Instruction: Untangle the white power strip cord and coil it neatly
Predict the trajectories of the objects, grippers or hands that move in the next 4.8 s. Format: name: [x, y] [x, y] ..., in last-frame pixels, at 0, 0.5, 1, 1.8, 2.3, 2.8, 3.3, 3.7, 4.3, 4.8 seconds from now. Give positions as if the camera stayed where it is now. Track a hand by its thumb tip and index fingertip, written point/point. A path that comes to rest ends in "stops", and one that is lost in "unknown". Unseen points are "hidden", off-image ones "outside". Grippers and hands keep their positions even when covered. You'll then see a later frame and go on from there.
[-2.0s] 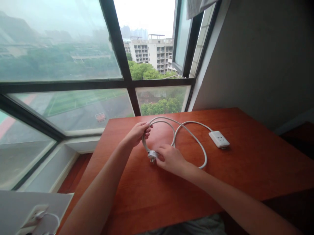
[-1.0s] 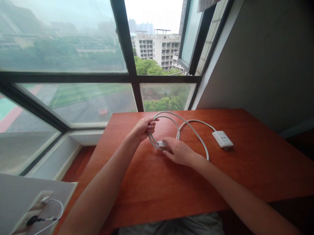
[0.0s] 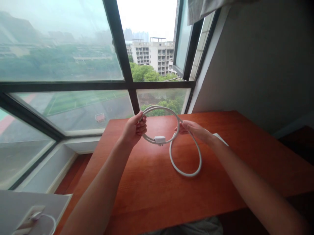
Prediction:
white power strip with cord: [177, 134] [173, 129] [172, 129] [181, 140] [179, 137] stops
left hand: [145, 112]/[144, 121] [136, 113]/[138, 121] [142, 123]/[146, 131] [169, 119]/[168, 124] [157, 117]/[157, 122] [158, 120]/[158, 124] [158, 120]/[157, 124] [156, 120]/[156, 124] [160, 120]/[159, 125] [162, 125]/[162, 128]
right hand: [181, 124]/[178, 127] [176, 129]/[176, 126] [180, 121]/[180, 121] [186, 120]/[181, 120] [189, 122]/[180, 126] [190, 122]/[180, 125] [188, 125]/[181, 124] [188, 124]/[182, 124] [182, 129]/[183, 126] [183, 129]/[184, 130]

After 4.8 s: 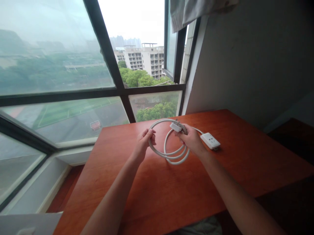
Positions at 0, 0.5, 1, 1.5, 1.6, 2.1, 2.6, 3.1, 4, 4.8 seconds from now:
white power strip with cord: [173, 140] [173, 146] [171, 142] [174, 137] [175, 137] [174, 141] [164, 129] [152, 120] [157, 138] [165, 133]
left hand: [154, 130]/[155, 133] [170, 144]/[177, 130] [164, 133]/[159, 133] [160, 132]/[158, 132] [161, 135]/[159, 134] [162, 130]/[160, 131] [140, 114]/[139, 121] [122, 113]/[123, 120] [140, 125]/[143, 133] [156, 132]/[159, 140]
right hand: [175, 132]/[177, 132] [171, 139]/[169, 137] [176, 135]/[176, 137] [186, 126]/[181, 131] [185, 124]/[181, 130] [178, 124]/[176, 131] [181, 131]/[177, 135] [196, 112]/[192, 113] [181, 135]/[178, 133] [188, 131]/[183, 135]

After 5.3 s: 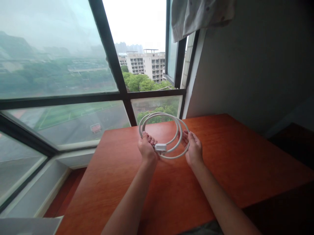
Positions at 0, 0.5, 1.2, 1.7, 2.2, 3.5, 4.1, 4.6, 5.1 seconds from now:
white power strip with cord: [164, 136] [166, 139] [166, 146] [162, 145] [168, 140] [171, 158] [170, 155] [170, 155] [179, 152]
left hand: [146, 130]/[148, 137] [146, 127]/[144, 135] [145, 125]/[144, 134] [141, 126]/[142, 135] [152, 134]/[155, 142] [175, 142]/[171, 141] [170, 136]/[167, 140] [169, 138]/[167, 142] [167, 135]/[168, 138]
right hand: [190, 132]/[186, 132] [192, 134]/[187, 128] [184, 131]/[178, 132] [178, 139]/[176, 138] [190, 139]/[186, 143] [170, 138]/[176, 142] [180, 149]/[178, 143] [180, 147]/[177, 139] [182, 133]/[177, 128]

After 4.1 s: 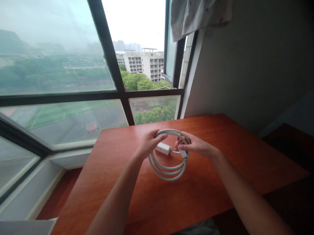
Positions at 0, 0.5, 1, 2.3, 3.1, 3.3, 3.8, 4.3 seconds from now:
white power strip with cord: [169, 155] [168, 155] [177, 151] [178, 149] [181, 149] [182, 149] [199, 141] [199, 140]
left hand: [168, 135]/[165, 139] [168, 137]/[165, 142] [165, 135]/[166, 138] [167, 147]/[166, 135] [181, 156]/[178, 143] [182, 153]/[180, 142] [198, 142]/[195, 135] [169, 142]/[171, 141]
right hand: [179, 149]/[176, 143] [178, 147]/[175, 139] [180, 132]/[175, 128] [187, 144]/[190, 139] [187, 150]/[187, 146] [190, 150]/[189, 145] [206, 141]/[207, 137] [177, 138]/[175, 133]

